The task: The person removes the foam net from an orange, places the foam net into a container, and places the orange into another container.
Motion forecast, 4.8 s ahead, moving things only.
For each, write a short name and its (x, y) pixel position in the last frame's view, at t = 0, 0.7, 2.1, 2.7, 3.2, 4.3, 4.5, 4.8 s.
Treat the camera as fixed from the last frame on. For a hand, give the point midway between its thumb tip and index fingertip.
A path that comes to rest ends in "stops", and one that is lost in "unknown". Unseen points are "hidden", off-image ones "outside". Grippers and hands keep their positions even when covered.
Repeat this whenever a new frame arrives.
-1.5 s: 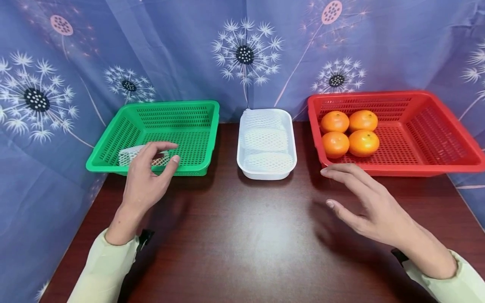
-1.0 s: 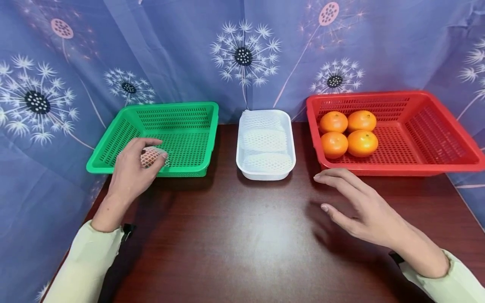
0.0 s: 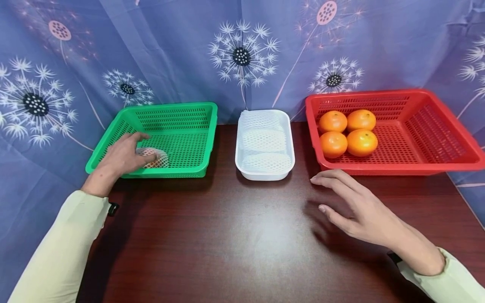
white foam net: (150, 157) (152, 157) (159, 141) (168, 143) (193, 152) (247, 186) (255, 188) (261, 190)
orange: (150, 158) (150, 158) (155, 142) (165, 144) (191, 154) (247, 185) (255, 187) (262, 189)
left hand: (155, 146) (157, 151) (161, 134) (171, 135) (196, 145) (252, 180) (259, 184) (265, 185)
right hand: (318, 196) (317, 196) (316, 196) (316, 197) (315, 197) (312, 198) (310, 199) (302, 199)

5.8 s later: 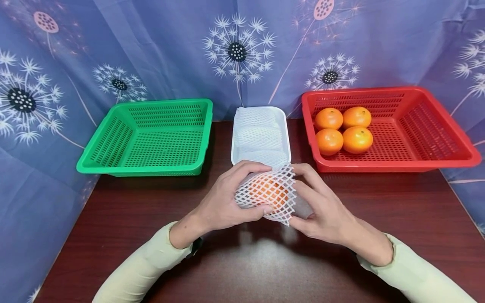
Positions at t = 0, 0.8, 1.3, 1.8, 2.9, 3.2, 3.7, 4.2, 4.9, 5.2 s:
white foam net: (267, 194) (269, 194) (270, 191) (277, 188) (264, 174) (259, 168) (252, 156) (248, 144) (253, 130) (253, 122)
orange: (268, 193) (273, 195) (279, 193) (286, 190) (299, 181) (307, 172) (320, 164) (323, 158) (335, 145) (340, 140)
left hand: (273, 190) (276, 191) (273, 188) (265, 184) (251, 169) (245, 163) (238, 154) (232, 144) (237, 132) (239, 128)
right hand: (283, 201) (281, 202) (283, 200) (284, 196) (300, 181) (309, 174) (324, 162) (325, 158) (338, 145) (340, 139)

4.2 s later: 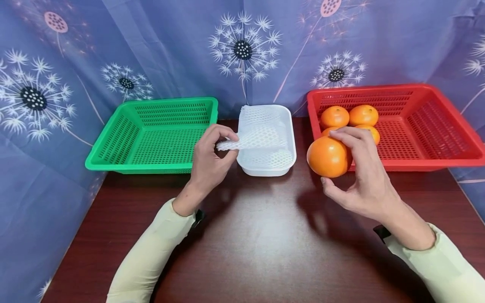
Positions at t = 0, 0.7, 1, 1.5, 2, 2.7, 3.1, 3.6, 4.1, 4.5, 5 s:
white foam net: (253, 142) (258, 128) (259, 121) (262, 122) (263, 123) (264, 127) (266, 131) stops
orange: (329, 157) (342, 143) (347, 138) (348, 139) (352, 144) (355, 147) stops
left hand: (238, 142) (243, 130) (244, 126) (250, 126) (256, 129) (259, 134) (263, 140) stops
right hand: (332, 156) (345, 143) (347, 138) (346, 136) (350, 139) (354, 142) (355, 143) (356, 144) (358, 143) (360, 144) (363, 143)

